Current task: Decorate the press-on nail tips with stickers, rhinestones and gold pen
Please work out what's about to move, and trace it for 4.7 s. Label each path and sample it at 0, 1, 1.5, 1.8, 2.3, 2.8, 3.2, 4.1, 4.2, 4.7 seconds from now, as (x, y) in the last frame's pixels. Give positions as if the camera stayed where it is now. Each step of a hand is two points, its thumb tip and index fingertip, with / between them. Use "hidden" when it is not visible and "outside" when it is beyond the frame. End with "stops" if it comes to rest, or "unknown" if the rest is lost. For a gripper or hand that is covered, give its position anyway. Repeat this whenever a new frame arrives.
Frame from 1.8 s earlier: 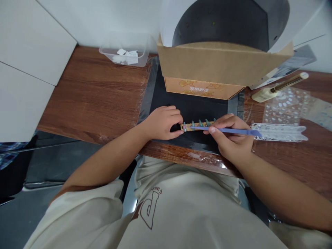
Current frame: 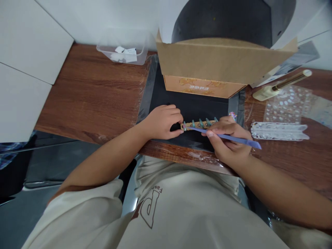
right hand: (207, 133)/(214, 138) (206, 135)/(213, 137) (207, 134)/(214, 137) (206, 134)/(213, 135) (207, 132)/(214, 134) (207, 131)/(213, 133) (206, 132)/(213, 133) (207, 131)/(214, 132) (207, 131)/(212, 131) (206, 133)/(211, 135)

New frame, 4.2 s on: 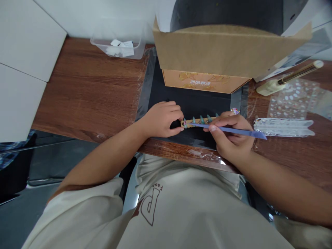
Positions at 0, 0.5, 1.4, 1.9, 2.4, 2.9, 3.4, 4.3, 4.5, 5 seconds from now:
purple tweezers: (226, 129) (227, 132) (226, 133) (226, 134) (226, 135) (226, 135) (227, 135) (252, 120) stops
right hand: (208, 128)/(214, 129) (208, 131)/(212, 132) (208, 130)/(214, 133) (207, 132)/(214, 137) (208, 132)/(216, 137) (208, 132)/(215, 137) (208, 132)/(215, 137) (236, 113)/(245, 120) (237, 113)/(245, 120) (234, 114)/(244, 117)

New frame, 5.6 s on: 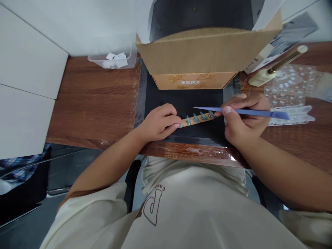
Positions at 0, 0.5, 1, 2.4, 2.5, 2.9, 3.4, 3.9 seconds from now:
purple tweezers: (241, 111) (243, 109) (241, 109) (240, 115) (242, 117) (250, 124) outside outside
left hand: (178, 125)/(180, 124) (178, 125)/(180, 125) (176, 123)/(180, 123) (102, 49)/(104, 49) (105, 45)/(108, 46) (134, 97)/(118, 107) (238, 145)/(213, 143) (299, 83)/(293, 73)
right hand: (223, 108)/(232, 112) (224, 106)/(235, 109) (223, 106)/(232, 110) (222, 118)/(229, 113) (222, 120)/(229, 113) (231, 123)/(234, 119) unknown

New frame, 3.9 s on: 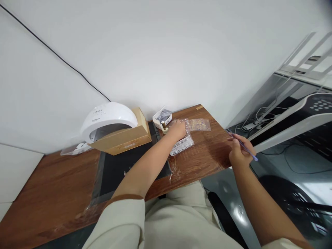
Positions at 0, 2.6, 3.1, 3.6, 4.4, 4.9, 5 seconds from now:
left hand: (187, 129)/(184, 125) (128, 168)/(117, 178) (148, 180)/(146, 183) (146, 175)/(144, 176) (178, 146)/(178, 145) (186, 129)/(183, 119) (186, 129)/(184, 118)

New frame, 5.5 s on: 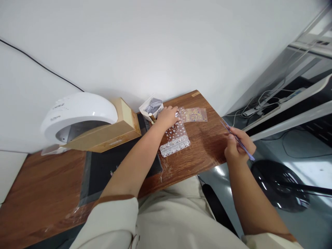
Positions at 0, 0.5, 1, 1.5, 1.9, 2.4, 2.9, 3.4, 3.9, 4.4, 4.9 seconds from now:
purple tweezers: (239, 141) (238, 140) (238, 140) (232, 156) (119, 204) (87, 212) (90, 202) (103, 181) (113, 182) (119, 182) (117, 178)
clear nail sticker sheet: (179, 113) (179, 114) (177, 117) (125, 179) (89, 194) (72, 192) (78, 196) (94, 179) (103, 183) (101, 179) (100, 179)
left hand: (178, 119)/(177, 108) (171, 118)/(176, 114) (173, 120)/(175, 122) (113, 192)/(123, 189) (72, 204)/(85, 198) (79, 197)/(74, 191) (80, 196)/(94, 187) (101, 180)/(105, 179) (109, 179)/(114, 177) (100, 178)/(104, 178) (101, 178)/(106, 176)
right hand: (229, 136)/(228, 130) (229, 135)/(228, 129) (227, 134)/(227, 129) (222, 149)/(222, 143) (125, 206)/(109, 204) (93, 216)/(73, 216) (97, 202)/(69, 206) (109, 184)/(89, 182) (112, 186)/(106, 187) (116, 186)/(114, 185) (115, 183)/(111, 182)

